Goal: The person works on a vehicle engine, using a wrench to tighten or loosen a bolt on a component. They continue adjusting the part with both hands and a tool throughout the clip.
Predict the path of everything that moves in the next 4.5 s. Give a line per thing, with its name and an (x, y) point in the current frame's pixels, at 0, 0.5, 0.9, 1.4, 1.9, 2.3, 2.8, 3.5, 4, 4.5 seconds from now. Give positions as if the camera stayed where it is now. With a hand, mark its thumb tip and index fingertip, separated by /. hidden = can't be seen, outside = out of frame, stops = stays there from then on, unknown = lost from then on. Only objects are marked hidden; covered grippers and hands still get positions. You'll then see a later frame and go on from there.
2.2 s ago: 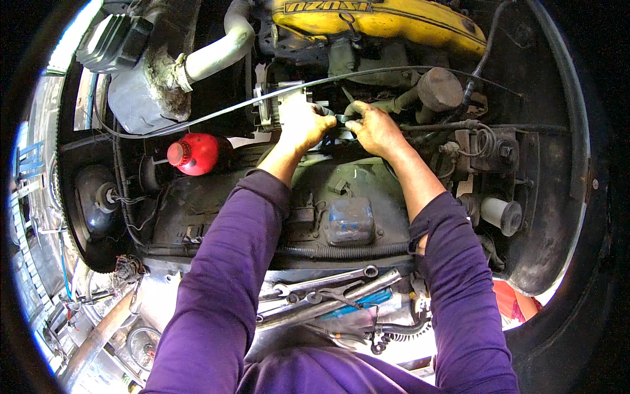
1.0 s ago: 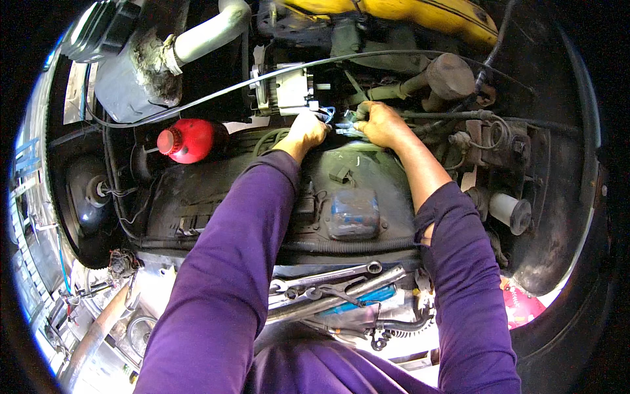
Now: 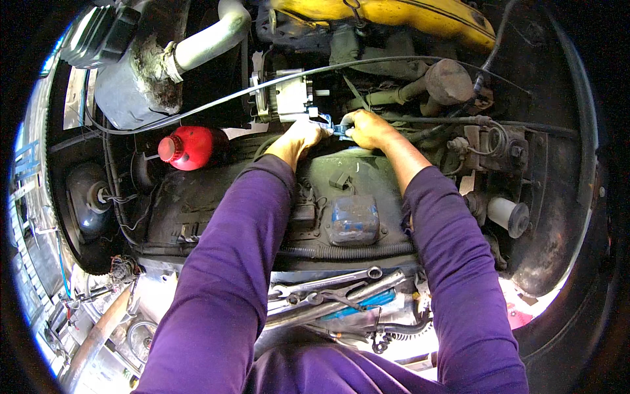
left hand: (332, 135)/(323, 133) (326, 135)/(321, 134) (328, 124)/(333, 126) (316, 142)/(314, 134) (328, 131)/(327, 133) (323, 128)/(323, 131) (327, 118)/(333, 124) (333, 127)/(325, 129) (331, 129)/(321, 127) (310, 100)/(298, 99)
right hand: (349, 134)/(343, 129) (331, 129)/(328, 127) (340, 123)/(334, 120) (336, 130)/(332, 126) (344, 131)/(344, 129) (328, 126)/(332, 129) (337, 121)/(331, 120) (340, 127)/(347, 125) (332, 121)/(340, 129) (401, 151)/(400, 114)

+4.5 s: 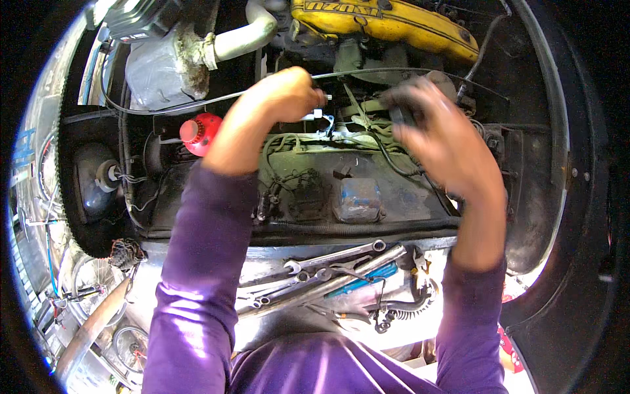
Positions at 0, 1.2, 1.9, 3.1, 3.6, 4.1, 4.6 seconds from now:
left hand: (321, 100)/(308, 99) (247, 64)/(230, 46) (266, 68)/(250, 47) (267, 67)/(253, 49) (247, 73)/(235, 56) (262, 76)/(251, 58) (264, 76)/(257, 55)
right hand: (400, 138)/(399, 111) (334, 128)/(327, 120) (339, 132)/(334, 132) (332, 123)/(329, 123) (339, 122)/(329, 114) (324, 133)/(328, 137) (326, 131)/(325, 131)

